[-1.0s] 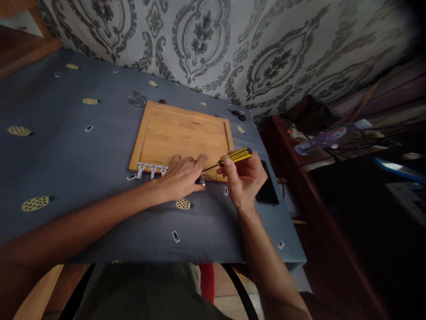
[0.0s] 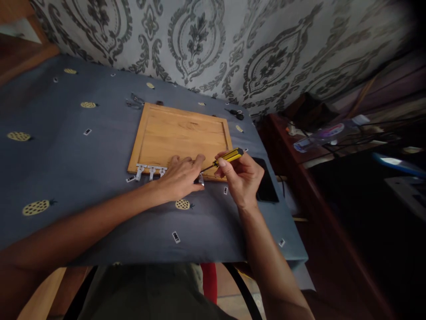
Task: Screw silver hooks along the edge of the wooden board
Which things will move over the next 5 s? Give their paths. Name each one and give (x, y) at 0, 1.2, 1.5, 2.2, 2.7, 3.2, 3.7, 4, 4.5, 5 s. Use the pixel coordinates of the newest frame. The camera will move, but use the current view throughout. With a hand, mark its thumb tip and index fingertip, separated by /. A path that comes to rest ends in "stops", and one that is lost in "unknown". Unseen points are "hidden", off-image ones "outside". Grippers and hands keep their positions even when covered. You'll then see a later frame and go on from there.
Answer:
right hand: (216, 158)/(217, 157) (220, 159)/(219, 157) (231, 156)/(230, 154) (223, 157)/(223, 156) (218, 159)/(224, 162) (221, 158)/(227, 160) (229, 156)/(228, 153) (230, 157)/(231, 154) (231, 157)/(236, 154) (233, 158)/(235, 152)

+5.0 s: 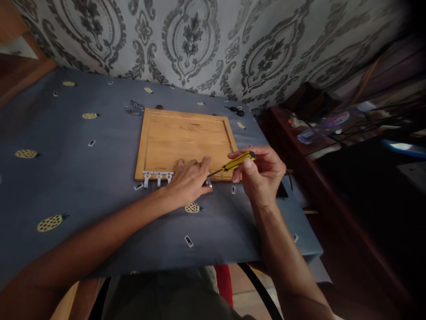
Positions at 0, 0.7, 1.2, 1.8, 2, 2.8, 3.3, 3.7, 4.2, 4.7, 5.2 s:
yellow and black screwdriver: (233, 164) (233, 165) (233, 165) (238, 162) (236, 162) (232, 165) (233, 162) (235, 163) (231, 159) (227, 156) (232, 158)
right hand: (241, 160)/(242, 154) (238, 162)/(237, 152) (238, 162)/(237, 156) (246, 158)/(243, 152) (243, 156)/(240, 151) (235, 163)/(234, 155) (235, 159)/(237, 157) (234, 158)/(241, 156) (226, 155)/(233, 156) (218, 152)/(236, 154) (231, 152)/(230, 147)

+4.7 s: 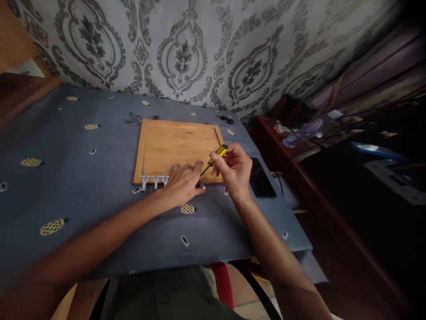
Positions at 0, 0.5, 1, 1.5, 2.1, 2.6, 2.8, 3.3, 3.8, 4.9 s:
yellow and black screwdriver: (215, 159) (219, 160) (218, 161) (218, 162) (220, 163) (219, 163) (219, 164) (219, 164) (224, 163) (219, 167)
right hand: (207, 156)/(223, 157) (218, 155)/(218, 151) (214, 157)/(219, 159) (217, 157)/(215, 155) (215, 158)/(223, 161) (212, 160)/(218, 162) (211, 160)/(220, 163) (214, 160)/(218, 162) (225, 158)/(226, 161) (212, 165)/(221, 165)

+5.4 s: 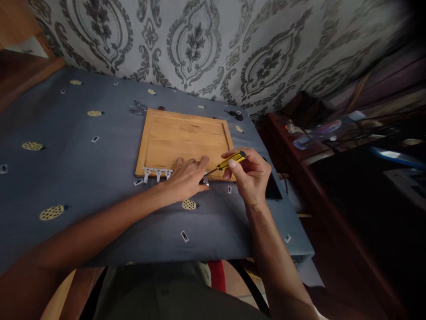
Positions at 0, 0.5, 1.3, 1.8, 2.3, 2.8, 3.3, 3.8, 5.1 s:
yellow and black screwdriver: (226, 164) (228, 162) (229, 165) (229, 163) (225, 159) (227, 158) (238, 159) (230, 162) (227, 163)
right hand: (227, 159)/(228, 158) (234, 157)/(232, 147) (233, 158)/(241, 159) (232, 159)/(238, 158) (226, 151)/(231, 152) (230, 149)/(233, 150) (253, 148)/(250, 151) (239, 150)/(239, 153) (227, 158)/(226, 157)

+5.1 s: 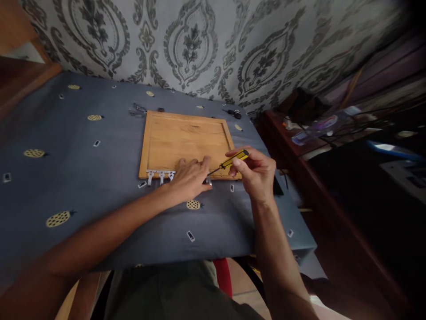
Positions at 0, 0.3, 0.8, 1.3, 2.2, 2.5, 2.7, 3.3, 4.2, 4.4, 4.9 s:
right hand: (230, 158)/(228, 157) (228, 158)/(234, 161) (243, 151)/(242, 157) (231, 156)/(234, 159) (224, 158)/(232, 162) (231, 158)/(228, 158) (247, 154)/(241, 152) (236, 155)/(232, 156) (223, 156)/(237, 163) (224, 157)/(237, 163) (235, 154)/(239, 161)

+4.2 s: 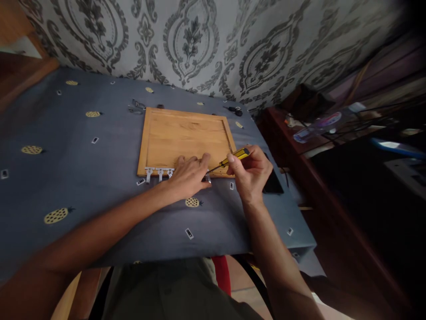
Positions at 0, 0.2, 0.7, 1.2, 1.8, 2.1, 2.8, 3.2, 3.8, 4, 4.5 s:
right hand: (223, 153)/(237, 160) (223, 154)/(236, 161) (234, 151)/(238, 158) (229, 152)/(235, 159) (236, 152)/(230, 154) (232, 152)/(233, 157) (242, 153)/(234, 154) (249, 149)/(239, 151) (253, 146)/(241, 151) (247, 147)/(237, 152) (242, 148)/(233, 151)

